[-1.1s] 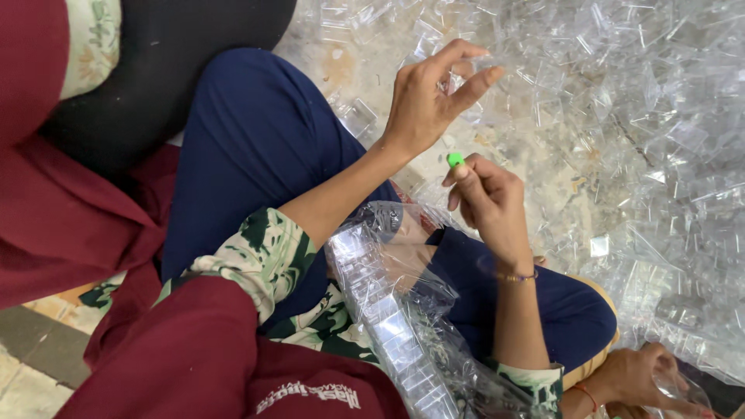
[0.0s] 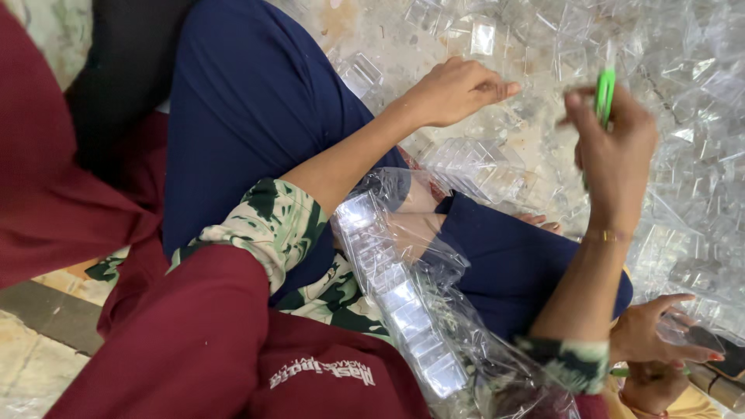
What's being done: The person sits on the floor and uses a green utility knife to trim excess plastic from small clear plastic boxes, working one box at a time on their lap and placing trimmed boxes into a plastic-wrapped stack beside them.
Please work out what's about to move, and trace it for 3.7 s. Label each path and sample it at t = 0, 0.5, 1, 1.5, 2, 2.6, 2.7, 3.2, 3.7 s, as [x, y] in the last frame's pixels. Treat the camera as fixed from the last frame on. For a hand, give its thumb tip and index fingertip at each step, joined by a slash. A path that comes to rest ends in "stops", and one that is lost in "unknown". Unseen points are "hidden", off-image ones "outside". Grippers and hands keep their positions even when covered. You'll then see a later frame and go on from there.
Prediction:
green utility knife: [604, 98] [540, 78] [615, 88] [613, 88] [626, 109] [680, 120] [672, 69] [584, 76] [573, 101]
small clear plastic box: hidden hidden [544, 68] [545, 73] [585, 105] hidden hidden hidden hidden
small clear plastic box: hidden hidden hidden hidden hidden hidden hidden [534, 45] [551, 88]
left hand: [515, 92]/[494, 101] [504, 84]/[498, 78] [526, 37]/[545, 38] [516, 12]/[542, 44] [530, 94]/[549, 79] [511, 74]/[501, 85] [505, 83]/[501, 85] [523, 63]/outside [531, 76]/[557, 29]
right hand: [575, 107]/[576, 104] [515, 91]/[543, 82] [582, 85]/[590, 80] [609, 74]/[591, 85] [560, 139]/[612, 56] [618, 129]/[635, 102] [621, 75]/[643, 56] [554, 70]/[554, 58] [622, 52]/[543, 105]

